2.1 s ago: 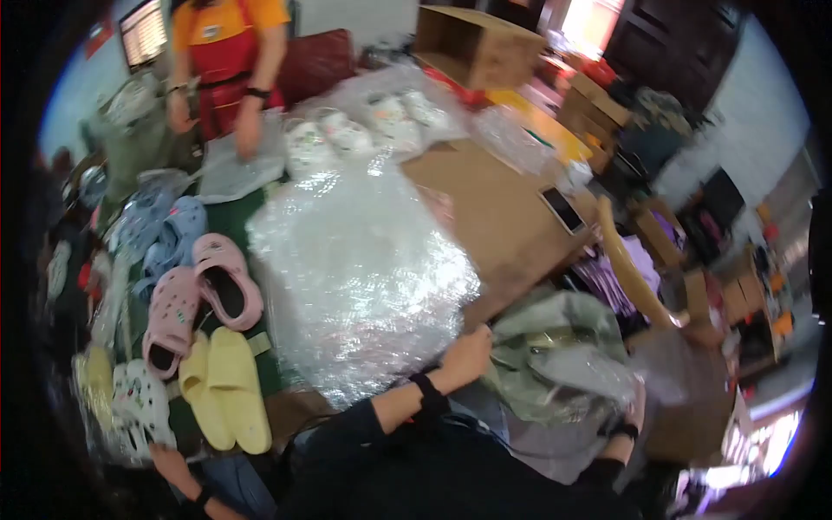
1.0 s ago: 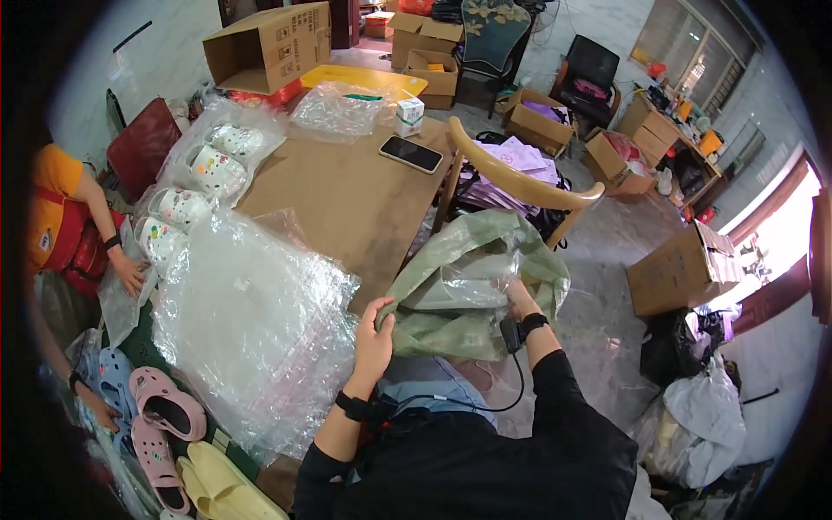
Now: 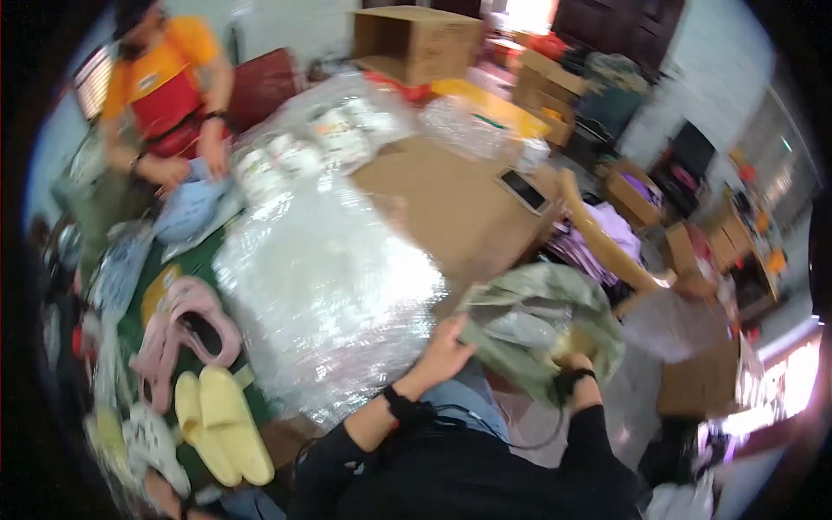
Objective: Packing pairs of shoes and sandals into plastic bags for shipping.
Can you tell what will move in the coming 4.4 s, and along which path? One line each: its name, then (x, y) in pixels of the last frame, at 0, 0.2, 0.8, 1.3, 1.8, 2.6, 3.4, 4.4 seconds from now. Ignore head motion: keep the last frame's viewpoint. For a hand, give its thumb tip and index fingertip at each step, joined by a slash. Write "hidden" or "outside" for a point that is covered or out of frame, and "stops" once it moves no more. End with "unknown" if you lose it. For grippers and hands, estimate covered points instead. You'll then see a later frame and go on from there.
green woven sack: (539, 328) (554, 328) (514, 360) stops
white clog with charms: (140, 439) (140, 439) (140, 439) (140, 439) (140, 439) (155, 427) (163, 418) (137, 323)
white clog with charms: (159, 448) (159, 448) (159, 448) (159, 448) (159, 448) (198, 400) (205, 396) (173, 303)
left hand: (480, 341)/(479, 313) (487, 348)/(489, 321) (352, 389)/(350, 369) (325, 405)/(318, 387) (196, 434)/(165, 448) (215, 421)/(183, 407) (210, 416)/(194, 415) (159, 317)/(153, 308)
right hand: (561, 360)/(570, 363) (549, 343)/(555, 345) (344, 344)/(333, 311) unknown

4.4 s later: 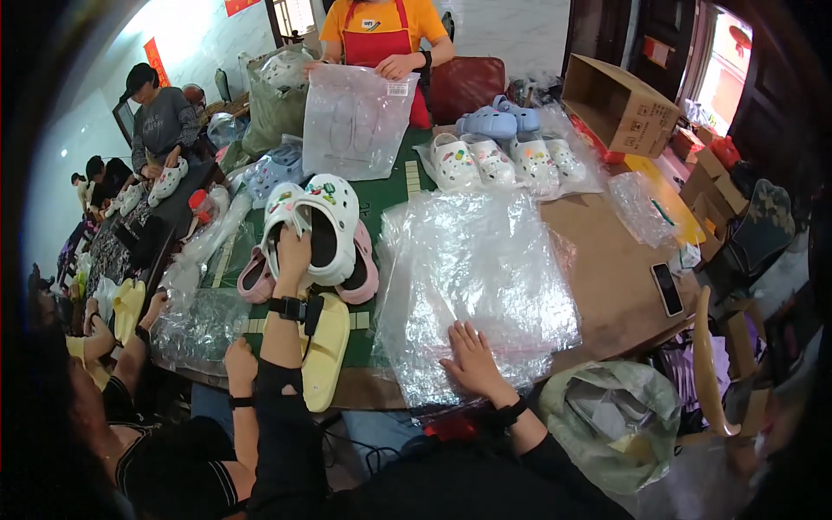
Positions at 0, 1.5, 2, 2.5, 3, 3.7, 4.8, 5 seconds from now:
white clog with charms: (283, 224) (305, 219) stops
white clog with charms: (329, 227) (391, 208) (391, 208) (391, 208) (391, 208) (391, 208) (367, 198) (346, 196)
yellow slide sandal: (304, 325) (304, 325) (285, 332) (287, 343) (345, 378) (461, 298) (463, 307) (463, 307)
yellow slide sandal: (325, 351) (325, 351) (324, 342) (335, 354) (403, 376) (538, 285) stops
left hand: (307, 230)/(303, 221) (356, 340)/(336, 306) (313, 358)/(287, 338) (320, 348)/(312, 346) (374, 372)/(372, 370) (472, 337)/(456, 309) (465, 371)/(459, 342) (462, 370)/(457, 341)
right hand: (443, 361)/(453, 328) (449, 363)/(459, 328) (455, 367)/(462, 339) (450, 369)/(459, 337) (454, 376)/(457, 341) (461, 382)/(460, 354) (379, 234)/(397, 209) (351, 232)/(361, 210)

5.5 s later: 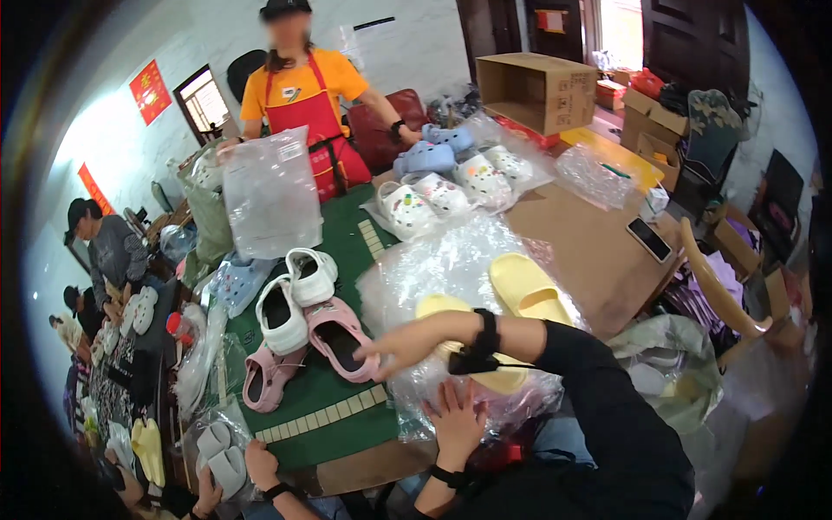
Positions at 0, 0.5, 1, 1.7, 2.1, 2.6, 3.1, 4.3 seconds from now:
green woven sack: (670, 364) (670, 364) (670, 364) (670, 364) (670, 364) (670, 364) (643, 374) (650, 370)
yellow slide sandal: (462, 335) (462, 335) (467, 340) (492, 320) (476, 319) (471, 312) stops
yellow slide sandal: (530, 291) (530, 291) (518, 299) (545, 292) (525, 297) (516, 302) stops
left hand: (486, 405)/(469, 383) (480, 403)/(464, 378) (485, 413)/(495, 393) (481, 405)/(485, 387) (476, 405)/(478, 388) (469, 398)/(466, 378) (466, 400)/(463, 382) (480, 412)/(471, 392)
right hand: (381, 378)/(363, 357) (532, 363)/(525, 352) (480, 348)/(476, 324) (520, 308)/(515, 284) (493, 327)/(491, 294) (635, 417)/(636, 360) (625, 408)/(626, 397) (644, 377)/(647, 366)

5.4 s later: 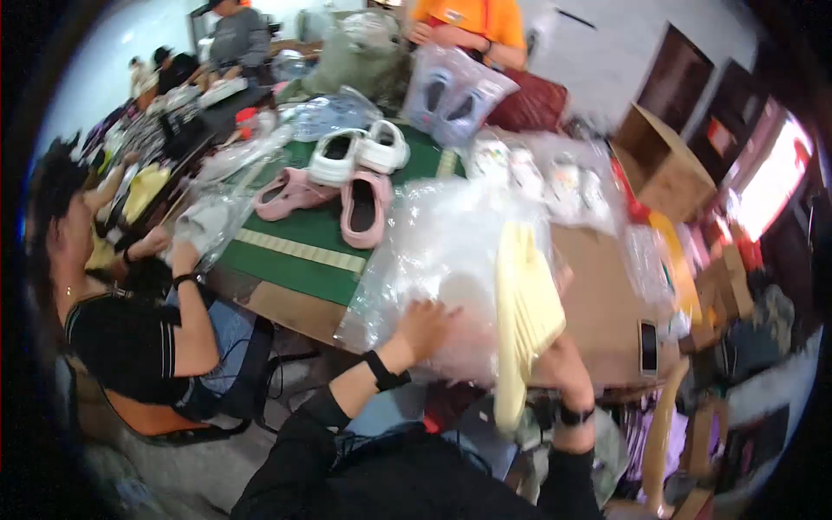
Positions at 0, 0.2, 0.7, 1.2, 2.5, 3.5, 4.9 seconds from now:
yellow slide sandal: (514, 325) (504, 408) (504, 398) (511, 371) (474, 302) (480, 282) (480, 282)
yellow slide sandal: (539, 305) (515, 372) (527, 349) (567, 352) (543, 302) (563, 283) (563, 283)
clear plastic bag: (449, 279) (464, 273) (460, 268) (474, 270) (492, 300) (502, 302) (499, 301)
left hand: (442, 330)/(457, 310) (456, 328)/(465, 308) (475, 333)/(491, 304) (480, 374)/(517, 356) (439, 331)/(440, 308) (441, 337)/(443, 318) (450, 345)/(447, 334)
right hand: (526, 343)/(523, 321) (528, 419)/(516, 396) (546, 405)/(528, 389) (534, 392)/(534, 384) (463, 354)/(472, 341) (453, 363)/(457, 356) (479, 360)/(495, 345)

